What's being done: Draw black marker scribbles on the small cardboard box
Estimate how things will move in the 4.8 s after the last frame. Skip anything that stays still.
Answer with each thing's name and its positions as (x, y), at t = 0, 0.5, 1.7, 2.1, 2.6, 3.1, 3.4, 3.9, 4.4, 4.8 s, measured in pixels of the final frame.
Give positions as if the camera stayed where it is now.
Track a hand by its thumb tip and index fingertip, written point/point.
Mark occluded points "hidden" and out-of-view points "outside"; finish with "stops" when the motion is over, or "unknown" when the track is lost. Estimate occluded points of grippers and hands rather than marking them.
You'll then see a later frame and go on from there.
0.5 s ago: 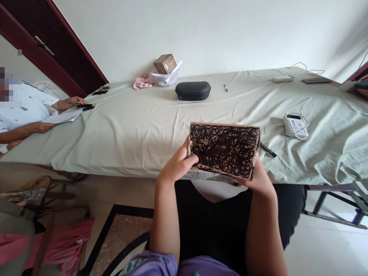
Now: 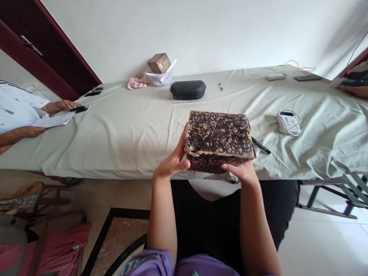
scribbled cardboard box: (219, 141) (194, 139) (197, 138) (202, 137) stops
black marker: (260, 145) (256, 143) (259, 142) (258, 142) (256, 141) (260, 141) (256, 140) (256, 142) (261, 150) (293, 134)
black marker cap: (254, 140) (247, 136) (249, 135) stops
left hand: (196, 162)/(194, 127) (192, 145)/(168, 121) (199, 140)/(174, 123) (209, 140)/(181, 121) (212, 141)/(181, 119) (214, 143)/(183, 120) (214, 143)/(185, 120) (211, 143)/(184, 121) (209, 142)/(181, 121) (216, 143)/(187, 122)

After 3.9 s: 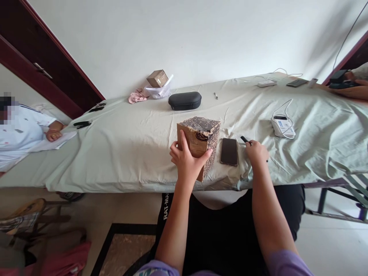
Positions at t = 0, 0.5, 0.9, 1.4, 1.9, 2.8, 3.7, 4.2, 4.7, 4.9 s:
scribbled cardboard box: (198, 146) (197, 145) (199, 144) (209, 140) (214, 141) (206, 140) (199, 144) (196, 143) stops
black marker: (253, 147) (258, 155) (278, 139) (258, 159) (256, 189) (241, 177) (267, 155) (259, 154) (254, 152) (252, 150)
left hand: (208, 151)/(180, 131) (206, 150)/(178, 131) (212, 150)/(183, 132) (213, 163)/(182, 133) (215, 165)/(186, 133) (217, 159)/(180, 133) (208, 158)/(175, 134) (205, 157)/(172, 134) stops
right hand: (248, 143)/(248, 143) (257, 155)/(260, 139) (262, 137)/(264, 123) (239, 146)/(235, 141) (227, 166)/(225, 167) (226, 158)/(226, 163) (248, 136)/(252, 137) (253, 150)/(256, 142) (253, 154)/(250, 148) (248, 149)/(251, 144)

